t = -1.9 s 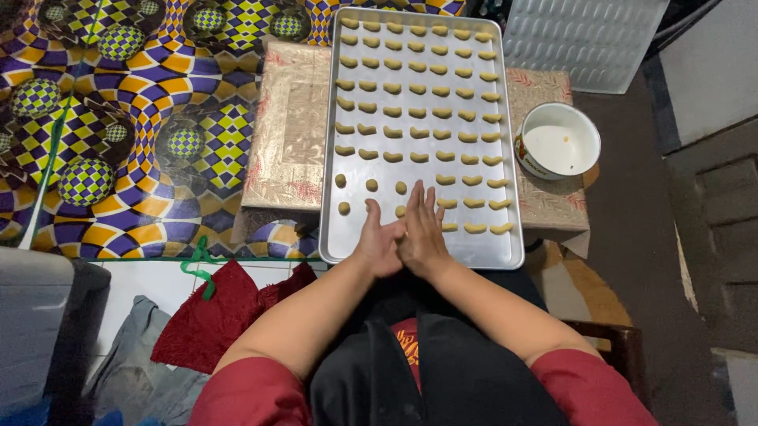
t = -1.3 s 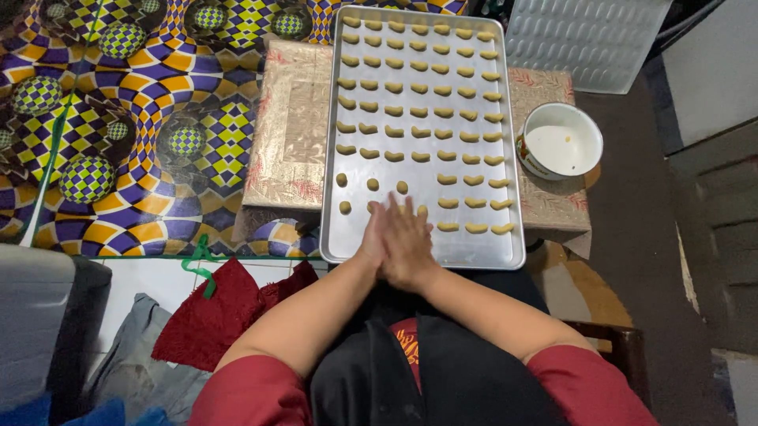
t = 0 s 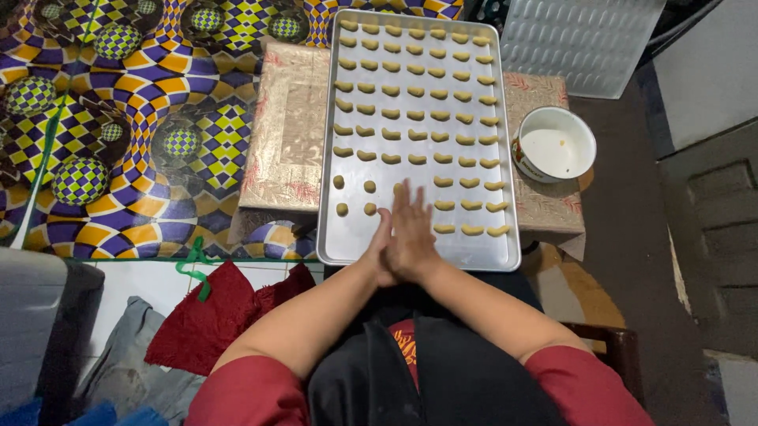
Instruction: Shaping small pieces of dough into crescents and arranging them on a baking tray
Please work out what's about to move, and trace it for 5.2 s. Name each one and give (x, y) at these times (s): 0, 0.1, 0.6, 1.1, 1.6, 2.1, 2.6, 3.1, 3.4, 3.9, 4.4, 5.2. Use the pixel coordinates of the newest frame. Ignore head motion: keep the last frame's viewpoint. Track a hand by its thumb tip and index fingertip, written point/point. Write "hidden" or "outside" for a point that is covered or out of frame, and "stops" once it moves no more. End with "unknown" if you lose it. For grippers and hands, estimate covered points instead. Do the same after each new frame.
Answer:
left hand: (377, 222)/(416, 219) (369, 241)/(385, 206) (353, 195)/(407, 204) (355, 193)/(407, 202) (356, 193)/(415, 206) (356, 191)/(416, 201) (362, 197)/(430, 211) (375, 204)/(424, 212) (359, 192)/(415, 195) (362, 198)/(416, 200) (367, 195)/(410, 200) (361, 201)/(404, 194)
right hand: (380, 239)/(402, 194) (369, 263)/(385, 224) (368, 276)/(375, 219) (374, 267)/(386, 211) (380, 257)/(396, 207) (386, 240)/(403, 198) (389, 232)/(412, 183) (388, 241)/(405, 190) (385, 237)/(406, 190) (384, 229)/(412, 181) (378, 233)/(405, 185) (383, 233)/(418, 176)

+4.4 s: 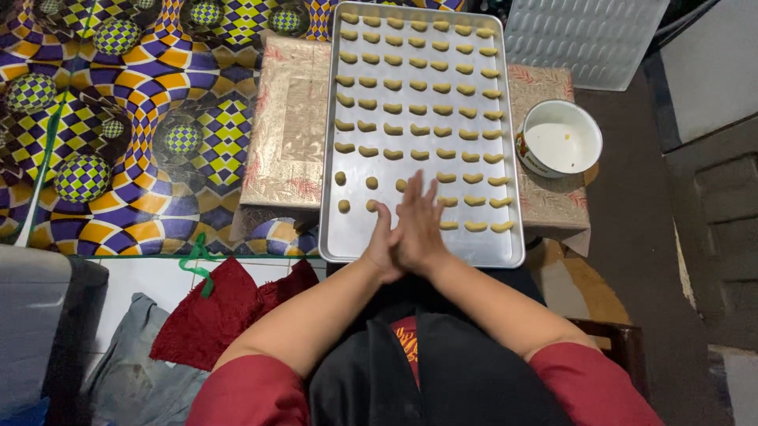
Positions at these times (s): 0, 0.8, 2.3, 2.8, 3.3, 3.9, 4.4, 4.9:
yellow dough piece: hidden hidden hidden (393, 226) (390, 237) (397, 227) (418, 174) (421, 176)
left hand: (369, 191)/(413, 195) (363, 196)/(407, 189) (366, 190)/(413, 192) (342, 191)/(398, 190) (376, 189)/(400, 200) (382, 191)/(400, 204) (380, 189)/(388, 201) (380, 190)/(386, 199)
right hand: (381, 229)/(408, 180) (386, 229)/(421, 171) (377, 256)/(397, 192) (397, 232)/(398, 214) (392, 239)/(387, 234) (406, 230)/(402, 222) (421, 178)/(421, 173) (413, 215)/(419, 202)

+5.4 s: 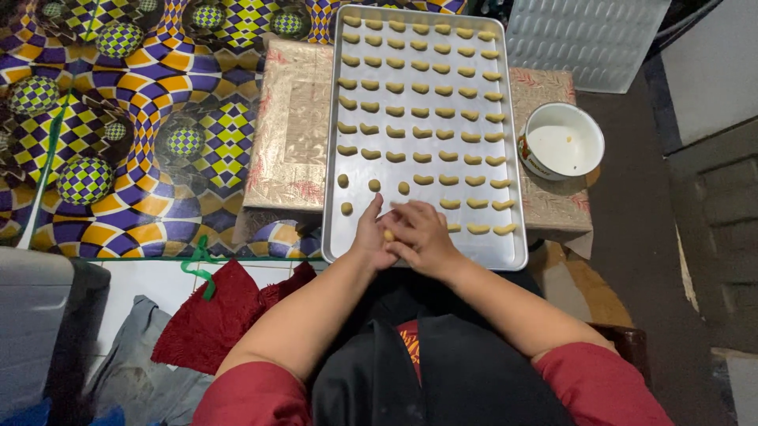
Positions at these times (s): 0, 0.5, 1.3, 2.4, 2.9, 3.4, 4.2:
yellow dough piece: (388, 235) hidden hidden (403, 248) (381, 222) (403, 236) hidden
left hand: (379, 196)/(413, 205) (355, 190)/(407, 202) (365, 190)/(412, 199) (391, 195)/(421, 208) (370, 186)/(397, 193) (369, 191)/(418, 202) (379, 209)/(402, 213)
right hand: (388, 239)/(385, 223) (370, 245)/(390, 191) (389, 238)/(408, 188) (395, 239)/(391, 231) (427, 240)/(427, 234) (409, 225)/(407, 187) (385, 234)/(409, 180)

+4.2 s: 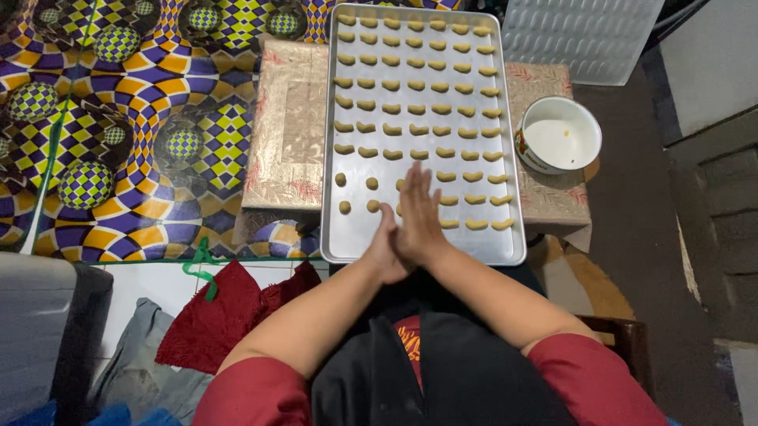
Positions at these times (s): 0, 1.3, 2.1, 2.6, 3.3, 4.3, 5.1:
yellow dough piece: hidden hidden hidden hidden (402, 229) (383, 220) (396, 234)
left hand: (376, 207)/(399, 210) (373, 223)/(415, 217) (374, 191)/(427, 206) (371, 183)/(417, 200) (410, 214)/(420, 194) (369, 182)/(397, 180) (374, 190)/(418, 199)
right hand: (383, 231)/(406, 177) (379, 239)/(395, 186) (384, 237)/(392, 187) (380, 245)/(384, 196) (434, 249)/(432, 237) (439, 235)/(438, 228) (398, 213)/(387, 184)

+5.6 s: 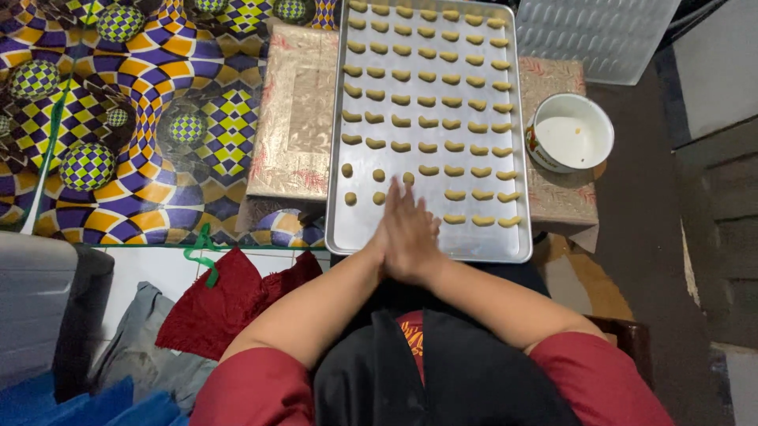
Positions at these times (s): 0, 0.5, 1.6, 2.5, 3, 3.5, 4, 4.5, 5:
left hand: (374, 217)/(411, 185) (368, 199)/(416, 189) (381, 196)/(437, 209) (386, 234)/(401, 199) (373, 190)/(426, 202) (366, 185)/(423, 200) (371, 181)/(435, 206) (380, 194)/(438, 216) (390, 192)/(433, 214)
right hand: (372, 257)/(389, 191) (383, 237)/(414, 183) (380, 246)/(405, 191) (381, 259)/(401, 200) (380, 265)/(396, 205) (389, 240)/(402, 196) (400, 226)/(414, 185) (401, 226)/(418, 182) (393, 234)/(416, 183)

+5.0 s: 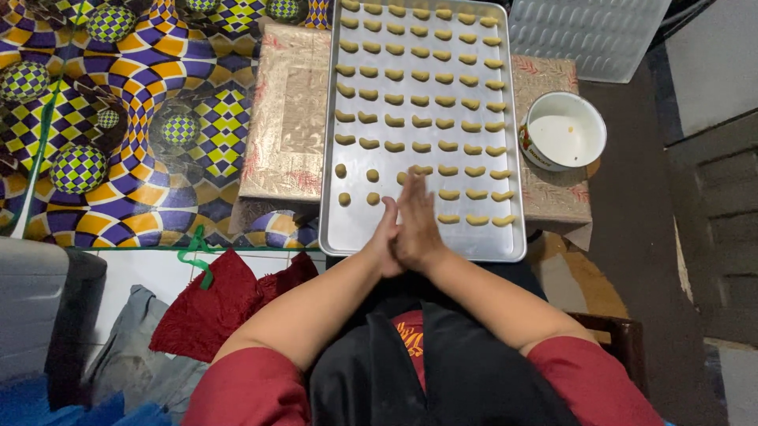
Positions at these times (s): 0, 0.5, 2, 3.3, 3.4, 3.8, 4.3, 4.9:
left hand: (385, 189)/(428, 210) (367, 187)/(426, 205) (358, 181)/(407, 210) (367, 179)/(427, 195) (374, 184)/(438, 208) (372, 184)/(432, 204) (373, 189)/(433, 209) (381, 188)/(410, 186)
right hand: (388, 231)/(411, 179) (372, 248)/(385, 196) (380, 256)/(397, 196) (380, 244)/(394, 192) (390, 226)/(412, 174) (393, 224)/(409, 179) (400, 225)/(413, 172) (377, 247)/(397, 189)

